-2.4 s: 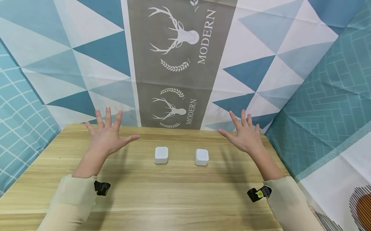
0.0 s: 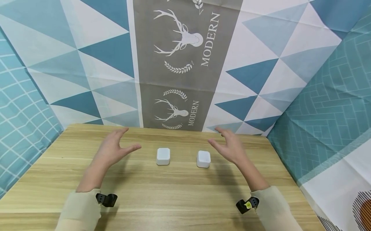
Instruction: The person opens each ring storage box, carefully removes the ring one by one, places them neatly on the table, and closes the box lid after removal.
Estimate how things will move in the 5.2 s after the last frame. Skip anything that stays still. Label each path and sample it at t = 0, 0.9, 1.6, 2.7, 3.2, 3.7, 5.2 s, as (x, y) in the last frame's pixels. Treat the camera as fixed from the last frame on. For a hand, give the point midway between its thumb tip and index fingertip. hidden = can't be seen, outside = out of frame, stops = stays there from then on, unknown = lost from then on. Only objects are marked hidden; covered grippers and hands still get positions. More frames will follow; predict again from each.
left hand: (129, 137) (137, 146) (143, 150) (150, 155) (153, 157) (155, 158) (158, 158)
right hand: (209, 135) (194, 143) (184, 148) (171, 154) (167, 155) (165, 156) (160, 156)

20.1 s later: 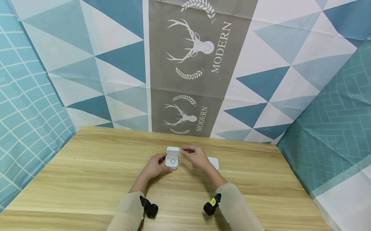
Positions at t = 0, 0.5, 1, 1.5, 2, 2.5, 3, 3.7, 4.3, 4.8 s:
right hand: (177, 151) (179, 152) (179, 152) (178, 154) (176, 156) (173, 158) (172, 159) (170, 161) stops

